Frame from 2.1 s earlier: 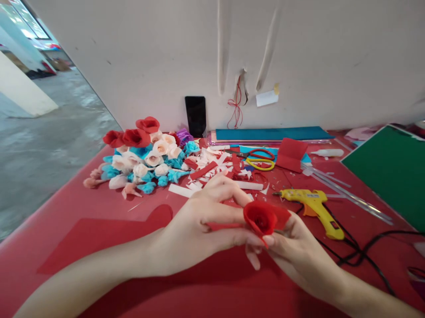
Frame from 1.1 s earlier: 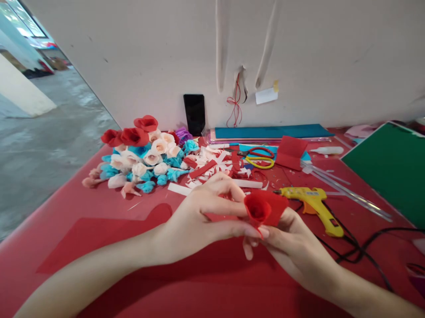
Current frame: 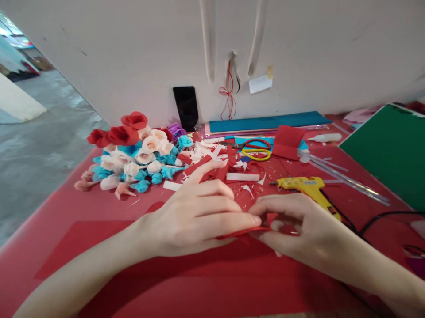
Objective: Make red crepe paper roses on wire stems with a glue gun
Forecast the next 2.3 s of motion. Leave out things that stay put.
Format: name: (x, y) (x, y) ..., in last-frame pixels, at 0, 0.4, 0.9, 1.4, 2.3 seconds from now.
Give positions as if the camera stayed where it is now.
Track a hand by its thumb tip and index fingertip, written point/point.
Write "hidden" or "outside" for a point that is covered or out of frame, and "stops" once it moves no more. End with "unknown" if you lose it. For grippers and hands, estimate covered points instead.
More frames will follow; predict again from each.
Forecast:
red crepe paper rose on a wire stem: (244, 230) (236, 222) (238, 223) (240, 225) (234, 221)
left hand: (237, 227)/(252, 221) (232, 219)/(239, 233) (230, 223)/(236, 237) (232, 227)/(239, 236) (226, 219)/(231, 227)
right hand: (253, 231)/(249, 230) (254, 228)/(250, 231) (257, 228)/(252, 231) (255, 229)/(253, 234) (317, 181)/(314, 180)

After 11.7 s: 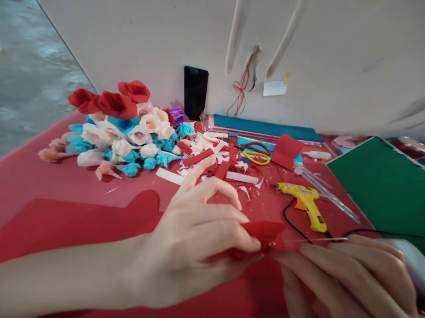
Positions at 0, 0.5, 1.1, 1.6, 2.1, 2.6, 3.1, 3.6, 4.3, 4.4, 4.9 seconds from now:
red crepe paper rose on a wire stem: (261, 235) (261, 237) (255, 226) (259, 224) (257, 223) (252, 206) (248, 202) (247, 207) (252, 209) (252, 208) (251, 214)
left hand: (255, 239)/(252, 251) (247, 239)/(240, 264) (244, 232)/(244, 250) (251, 231)/(253, 238) (244, 231)/(252, 235) (244, 225)/(254, 186) (252, 220)/(245, 217) (251, 222)/(254, 217) (254, 229)/(254, 223) (254, 228)/(257, 224) (256, 236)/(256, 231)

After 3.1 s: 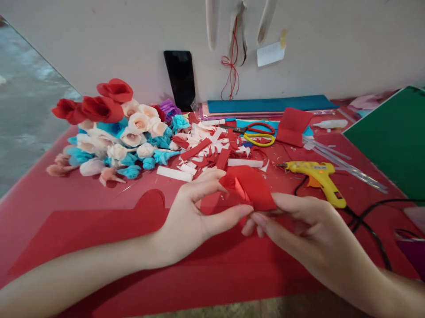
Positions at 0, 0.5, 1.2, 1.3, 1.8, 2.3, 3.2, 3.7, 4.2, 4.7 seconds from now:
red crepe paper rose on a wire stem: (246, 189) (244, 194) (251, 196) (251, 195) (250, 201) (246, 197) (233, 180) (227, 177) (231, 190) (236, 190)
left hand: (251, 208)/(244, 205) (250, 210)/(253, 204) (254, 217)/(254, 211) (254, 216)/(257, 211) (257, 225)/(257, 219) (254, 219)/(257, 213) (246, 200)/(241, 192) (235, 190)/(228, 187) (252, 208)/(244, 203) (249, 214)/(247, 214)
right hand: (255, 216)/(250, 231) (259, 211)/(260, 219) (266, 208)/(273, 215) (268, 209)/(272, 212) (267, 214)/(270, 213) (275, 204)/(268, 205) (320, 142)/(342, 166) (293, 158)/(299, 122) (247, 216)/(244, 220) (254, 214)/(253, 232)

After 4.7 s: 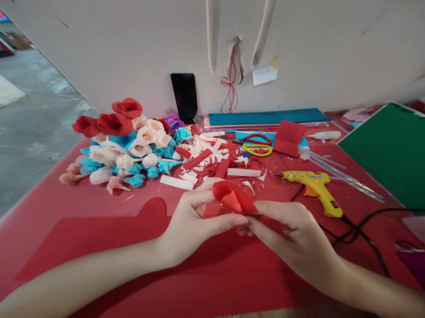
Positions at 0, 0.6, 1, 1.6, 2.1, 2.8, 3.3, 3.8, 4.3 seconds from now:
red crepe paper rose on a wire stem: (232, 198) (231, 202) (225, 212) (231, 217) (233, 217) (229, 221) (231, 228) (234, 225) (222, 241)
left hand: (244, 219)/(242, 220) (244, 220)/(244, 226) (249, 232)/(242, 221) (248, 233)/(255, 220) (245, 226)/(251, 222) (243, 234)/(247, 227) (249, 246)/(254, 238) (251, 237)/(253, 230) (233, 249)/(238, 242)
right hand: (249, 220)/(248, 237) (249, 226)/(250, 243) (250, 227)/(247, 242) (267, 230)/(265, 240) (265, 228)/(258, 237) (266, 194)/(270, 208) (283, 222)/(287, 225) (263, 210)/(266, 206) (245, 181)/(253, 194)

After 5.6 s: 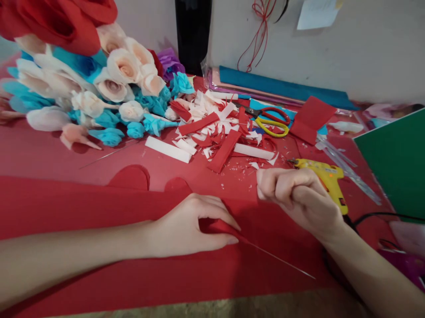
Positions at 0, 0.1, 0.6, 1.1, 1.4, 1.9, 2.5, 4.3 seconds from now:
red crepe paper rose on a wire stem: (219, 227) (219, 227) (219, 227) (218, 227) (218, 227) (218, 226) (218, 215) (217, 217)
left hand: (237, 239)/(242, 234) (236, 240)/(241, 235) (237, 240)/(242, 235) (235, 238)/(240, 234) (235, 238)/(241, 233) (234, 238)/(240, 231) (233, 223)/(236, 218) (227, 222)/(228, 218)
right hand: (281, 195)/(296, 213) (283, 194)/(297, 210) (277, 191)/(282, 196) (264, 193)/(274, 191) (268, 166)/(264, 174) (258, 169)/(257, 163) (246, 227)/(239, 224) (315, 175)/(318, 154)

